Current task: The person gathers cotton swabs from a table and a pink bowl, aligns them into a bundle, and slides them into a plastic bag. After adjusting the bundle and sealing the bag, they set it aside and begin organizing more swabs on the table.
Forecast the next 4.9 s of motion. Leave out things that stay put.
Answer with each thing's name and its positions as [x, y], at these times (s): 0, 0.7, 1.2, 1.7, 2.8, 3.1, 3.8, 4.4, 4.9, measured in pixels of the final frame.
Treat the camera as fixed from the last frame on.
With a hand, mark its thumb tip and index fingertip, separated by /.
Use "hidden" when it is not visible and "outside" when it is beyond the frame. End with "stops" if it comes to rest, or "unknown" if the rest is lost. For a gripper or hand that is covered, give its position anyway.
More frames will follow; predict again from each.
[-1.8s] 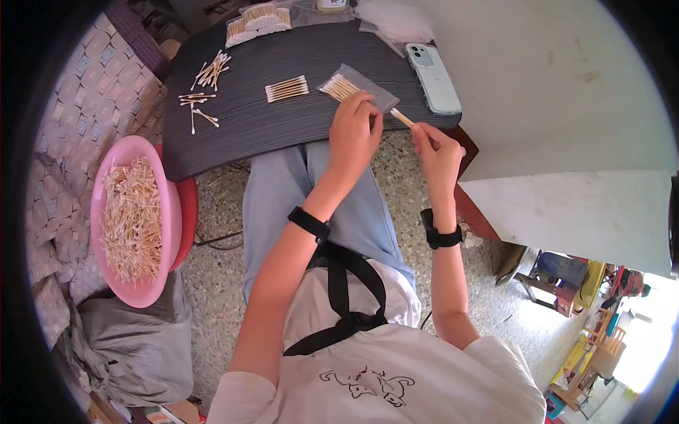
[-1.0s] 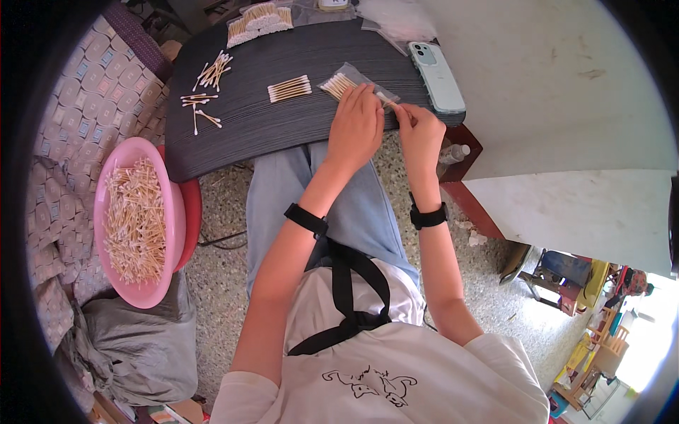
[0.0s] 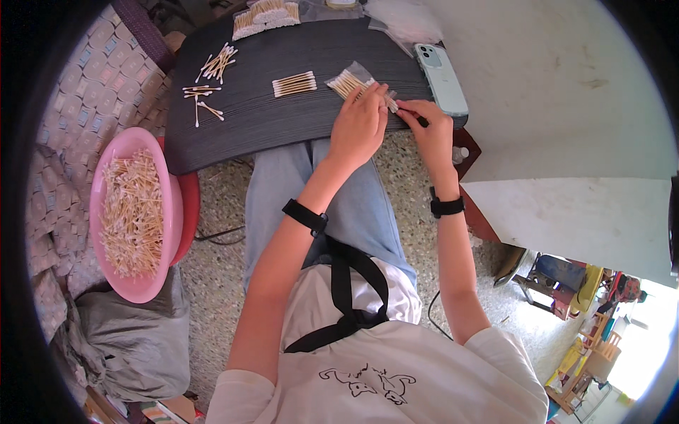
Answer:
small bundle of cotton swabs: [294, 84] [294, 84] [294, 84] [294, 84] [294, 84] [292, 85] [296, 100] [305, 123] [326, 155]
left hand: [385, 107]/[382, 99] [385, 108]/[385, 88] [386, 111]/[385, 89] [387, 115]/[389, 99] [331, 102]/[321, 69] [293, 93]/[285, 67] [290, 107]/[288, 100] [300, 135]/[301, 122] [319, 164]/[329, 148]
right hand: [403, 113]/[405, 102] [387, 97]/[390, 87] [398, 104]/[401, 100] [398, 114]/[400, 112] [374, 99]/[363, 77] [308, 88]/[299, 68] [311, 107]/[309, 103] [323, 125]/[311, 118] [336, 156]/[333, 153]

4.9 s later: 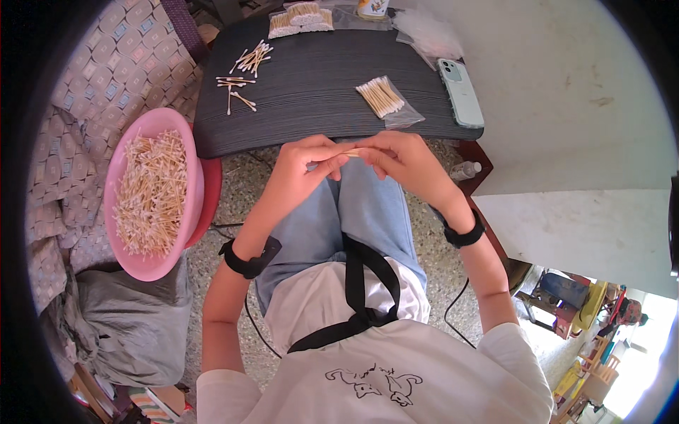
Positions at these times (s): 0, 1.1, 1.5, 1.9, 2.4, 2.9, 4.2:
small bundle of cotton swabs: [351, 153] [412, 133] [411, 129] [411, 125] [414, 120] [411, 116] [412, 111]
left hand: [345, 160]/[355, 146] [406, 120]/[402, 115] [407, 121]/[403, 118] [406, 118]/[404, 116] [408, 119]/[405, 112] [405, 110]/[403, 102] [409, 117]/[407, 111]
right hand: [362, 154]/[358, 151] [420, 143]/[411, 149] [418, 136]/[408, 145] [416, 128]/[407, 138] [422, 127]/[421, 127] [420, 125]/[419, 124] [413, 117]/[416, 110]

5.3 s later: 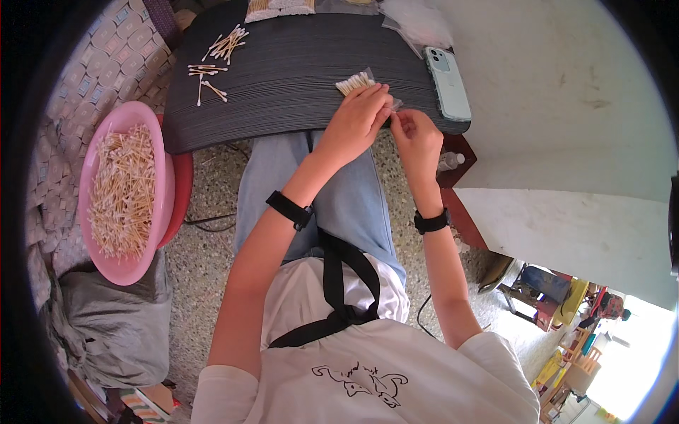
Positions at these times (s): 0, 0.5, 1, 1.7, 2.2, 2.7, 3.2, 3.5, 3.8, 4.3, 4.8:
clear plastic bag of cotton swabs: [365, 89] [363, 88] [362, 88] [365, 91] [365, 92] [369, 97] [377, 137] [361, 141] [356, 157] [344, 154] [337, 147]
left hand: [391, 110]/[387, 104] [388, 105]/[384, 102] [388, 106]/[383, 102] [390, 110]/[384, 98] [385, 113]/[389, 97] [387, 117]/[392, 97] [352, 114]/[358, 118] [334, 122]/[340, 124] [334, 132]/[339, 134] [324, 125]/[321, 136] [317, 116]/[319, 111]
right hand: [394, 116]/[402, 116] [408, 132]/[411, 131] [387, 112]/[397, 107] [391, 107]/[395, 101] [400, 112]/[402, 113] [401, 115]/[405, 116] [429, 115]/[415, 112] [409, 113]/[393, 104] [364, 135]/[363, 132] [353, 132]/[360, 137] [344, 136]/[347, 124]

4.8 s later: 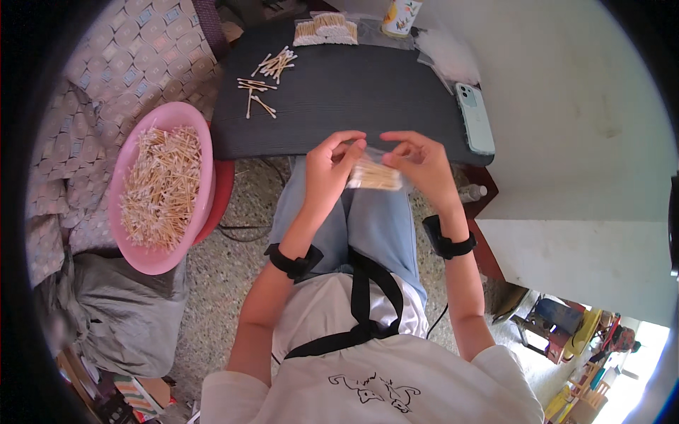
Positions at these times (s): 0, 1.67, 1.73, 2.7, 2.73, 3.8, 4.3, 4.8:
clear plastic bag of cotton swabs: [377, 172] [421, 119] stops
larger bunch of loose cotton swabs: [277, 64] [280, 75] [285, 78] [339, 99] [339, 99] [338, 99] [339, 102] [332, 104]
left hand: [361, 142]/[362, 137] [289, 102]/[251, 88] [287, 103]/[249, 89] [342, 133]/[339, 105] [341, 133]/[338, 105] [332, 110]/[326, 84] [330, 112]/[329, 92] [325, 108]/[323, 101]
right hand: [384, 162]/[386, 152] [279, 79]/[263, 70] [285, 78]/[272, 71] [344, 134]/[343, 102] [344, 133]/[342, 102] [350, 96]/[349, 92] [345, 97]/[345, 87] [341, 99]/[337, 90]

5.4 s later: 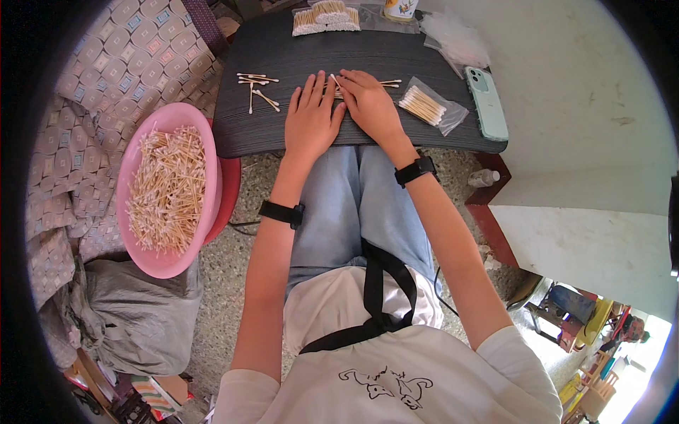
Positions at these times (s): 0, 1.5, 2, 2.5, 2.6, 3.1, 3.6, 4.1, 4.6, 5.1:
larger bunch of loose cotton swabs: [337, 90] [337, 96] [343, 92] [346, 95] [346, 96] [348, 93] [349, 94] [346, 90] [355, 89] [341, 87]
left hand: [338, 101]/[332, 79] [336, 112]/[332, 84] [337, 104]/[338, 77] [338, 107]/[340, 90] [337, 106]/[339, 89] [342, 106]/[342, 85] [343, 105]/[343, 80] [344, 101]/[336, 75] unknown
right hand: [343, 89]/[339, 79] [339, 108]/[338, 82] [341, 98]/[345, 71] [357, 115]/[358, 97] [358, 120]/[357, 99] [359, 118]/[361, 96] [356, 114]/[359, 92] [362, 114]/[360, 94] [374, 89]/[378, 66] [346, 91]/[344, 63]

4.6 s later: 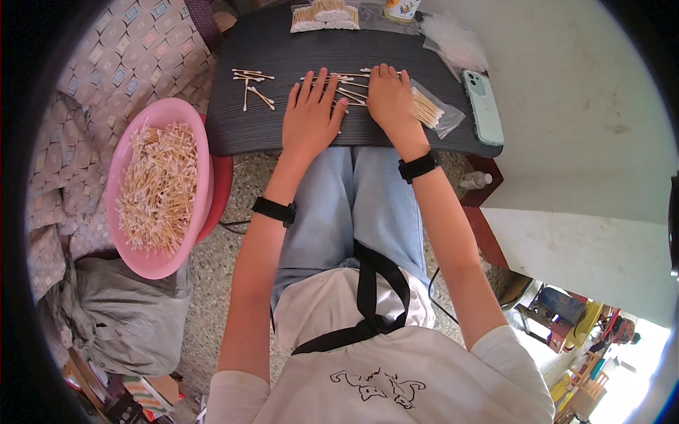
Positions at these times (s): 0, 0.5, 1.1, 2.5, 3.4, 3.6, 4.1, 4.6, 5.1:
larger bunch of loose cotton swabs: [351, 88] [338, 86] [333, 93] [338, 89] [342, 95] [340, 95] [346, 96] [345, 98] [339, 96]
right hand: [370, 88]/[376, 66] [343, 90]/[341, 61] [353, 92]/[341, 71] [359, 76]/[354, 55] [355, 83]/[351, 77] [355, 83]/[353, 78] [354, 87]/[348, 80] [357, 99]/[350, 74] [354, 73]/[349, 49]

